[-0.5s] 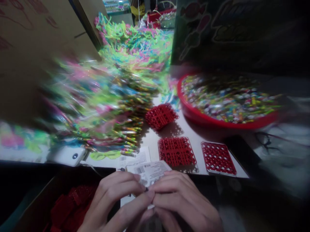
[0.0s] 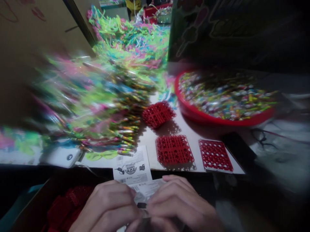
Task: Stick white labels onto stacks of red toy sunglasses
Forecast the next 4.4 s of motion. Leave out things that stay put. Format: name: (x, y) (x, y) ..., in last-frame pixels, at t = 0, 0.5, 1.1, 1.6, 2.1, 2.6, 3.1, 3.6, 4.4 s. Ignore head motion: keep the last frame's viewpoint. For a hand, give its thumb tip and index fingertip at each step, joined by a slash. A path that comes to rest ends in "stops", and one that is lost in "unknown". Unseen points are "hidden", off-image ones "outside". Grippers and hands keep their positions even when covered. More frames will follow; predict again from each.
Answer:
label sheet with yellow backing: (146, 195) (147, 213) (156, 201) (153, 213) (146, 213) (153, 214) (138, 226) (131, 231) outside
white Toy Candy label: hidden hidden hidden hidden (159, 202) (157, 207) (147, 220) (142, 223) (141, 228)

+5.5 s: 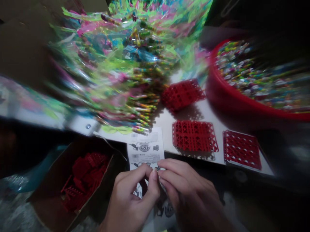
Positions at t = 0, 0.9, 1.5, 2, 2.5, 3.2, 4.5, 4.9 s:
label sheet with yellow backing: (164, 211) (141, 184) (154, 172) (149, 154) stops
white Toy Candy label: (165, 206) hidden hidden (207, 167) (210, 161) (212, 151) (198, 135) (198, 135)
left hand: (155, 171)/(152, 192) (139, 152)/(135, 167) (158, 182)/(155, 152) (176, 156)/(164, 152) (179, 144)/(178, 150) (179, 144)/(174, 134) (180, 124)/(177, 133) (179, 125)/(177, 134)

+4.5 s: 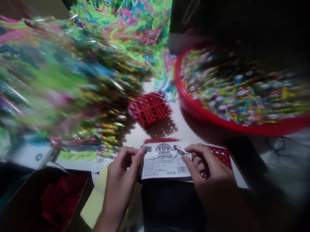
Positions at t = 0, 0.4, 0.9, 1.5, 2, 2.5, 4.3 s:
white Toy Candy label: (166, 160) (166, 159) (166, 160) (166, 159) (165, 158) (170, 168) outside
red plastic perforated rack: (163, 140) (163, 140) (163, 140) (163, 140) (163, 140) (170, 144) hidden
left hand: (144, 149)/(143, 159) (144, 149)/(143, 159) (144, 149)/(143, 159) (145, 149)/(142, 161) (145, 146)/(144, 157) (147, 165)/(140, 157) outside
right hand: (187, 154)/(186, 152) (186, 155)/(185, 151) (187, 156)/(186, 153) (186, 155)/(185, 151) (184, 154)/(182, 146) (197, 162)/(200, 147) outside

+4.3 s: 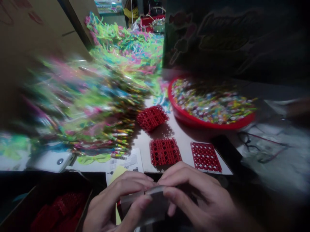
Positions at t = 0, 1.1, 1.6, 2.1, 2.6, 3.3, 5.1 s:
white Toy Candy label: (153, 201) (147, 137) (147, 133) (147, 136) (161, 126) (147, 150) (167, 177)
red plastic perforated rack: (148, 205) (150, 168) (153, 162) (155, 164) (163, 159) (153, 180) (174, 204)
right hand: (161, 186)/(159, 197) (180, 178)/(182, 179) (156, 194)/(153, 171) (172, 191)/(161, 165) (179, 174)/(175, 176) (177, 186)/(176, 191) (180, 178)/(181, 179)

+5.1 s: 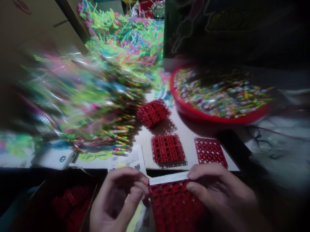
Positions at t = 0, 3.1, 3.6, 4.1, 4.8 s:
label sheet with yellow backing: (136, 213) (137, 201) (144, 210) (153, 220) (145, 219)
red plastic perforated rack: (177, 205) (211, 152) stops
white Toy Candy label: hidden hidden hidden (157, 209) (150, 214)
left hand: (138, 178)/(138, 168) (101, 193)/(101, 202) unknown
right hand: (183, 178)/(184, 180) (169, 182)/(162, 161) unknown

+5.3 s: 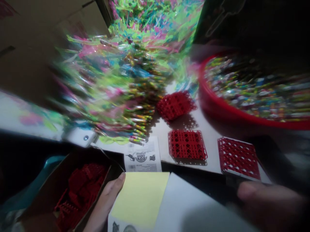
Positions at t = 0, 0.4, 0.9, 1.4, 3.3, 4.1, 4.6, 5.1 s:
label sheet with yellow backing: (138, 203) (149, 196) stops
white Toy Candy label: (181, 194) (187, 186) (195, 175) (203, 185) (206, 173) (190, 145) (188, 144) (188, 143)
left hand: (129, 171)/(133, 183) (137, 183)/(129, 158) (173, 180)/(158, 163) (180, 177)/(175, 167) (170, 166)/(170, 163) (171, 138)/(174, 137) (170, 137)/(171, 136) (170, 137)/(171, 136)

